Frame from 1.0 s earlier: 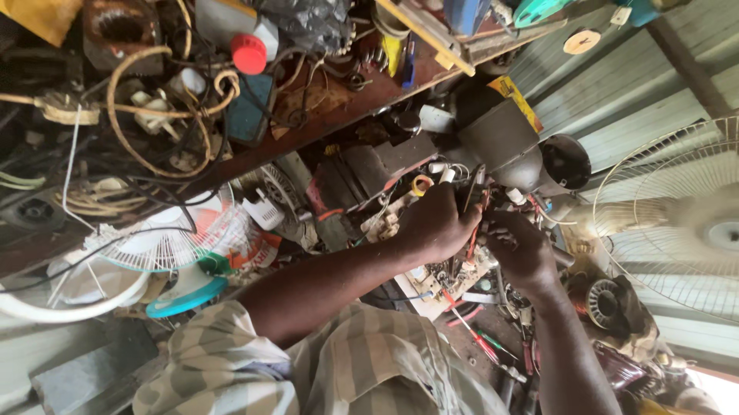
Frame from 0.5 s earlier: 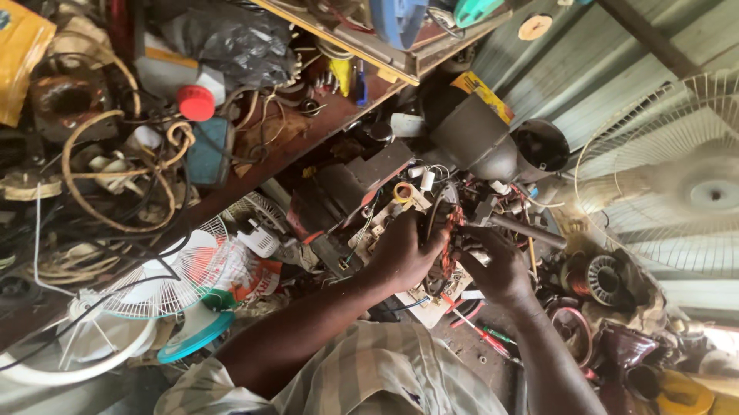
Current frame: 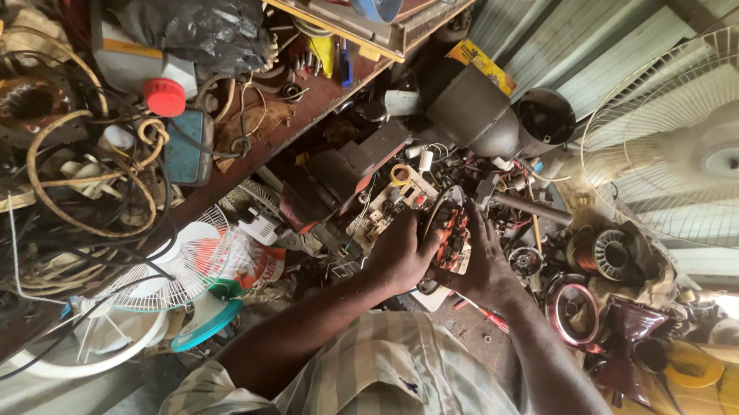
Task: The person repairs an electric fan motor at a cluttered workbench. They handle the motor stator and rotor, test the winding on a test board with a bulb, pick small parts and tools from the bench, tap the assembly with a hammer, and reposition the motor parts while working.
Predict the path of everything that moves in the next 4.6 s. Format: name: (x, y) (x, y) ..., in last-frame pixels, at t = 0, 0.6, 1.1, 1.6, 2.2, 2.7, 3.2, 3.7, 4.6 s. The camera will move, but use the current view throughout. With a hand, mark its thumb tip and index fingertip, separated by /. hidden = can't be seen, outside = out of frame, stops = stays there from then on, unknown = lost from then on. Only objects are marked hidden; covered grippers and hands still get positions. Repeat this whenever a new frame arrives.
round black fan motor assembly with shaft and copper windings: (450, 233) (453, 239) (506, 281) (571, 292) (593, 272) (576, 259) (517, 238) (498, 235) (487, 238)
left hand: (440, 233)/(428, 228) (452, 253)/(438, 225) (453, 262)/(456, 243) (558, 288)/(561, 266) (549, 255)/(552, 236) (536, 237)/(530, 213) (498, 218)/(508, 214) (479, 223)/(486, 216) (459, 218)/(488, 234)
right hand: (431, 277)/(471, 200) (449, 292)/(476, 210) (522, 323)/(520, 235) (566, 317)/(553, 251) (584, 282)/(574, 224) (577, 269)/(567, 226) (531, 267)/(559, 196) (511, 263)/(543, 194) (513, 243)/(512, 221)

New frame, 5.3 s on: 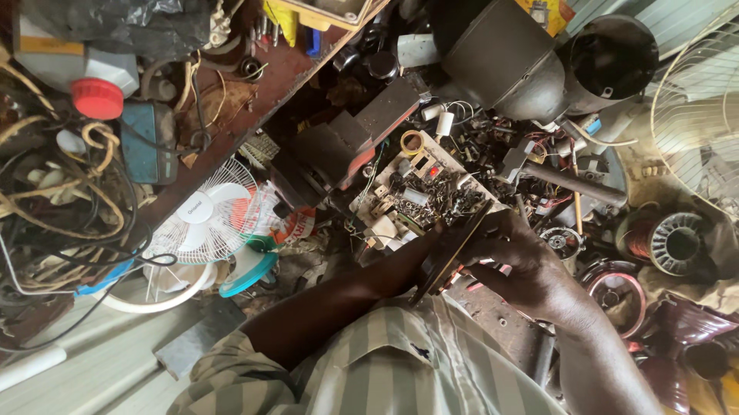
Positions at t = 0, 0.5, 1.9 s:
left hand: (437, 217)/(482, 227) (431, 219)/(475, 234) (426, 216)/(466, 228)
right hand: (467, 273)/(456, 256) (465, 271)/(453, 256) (459, 269)/(441, 258)

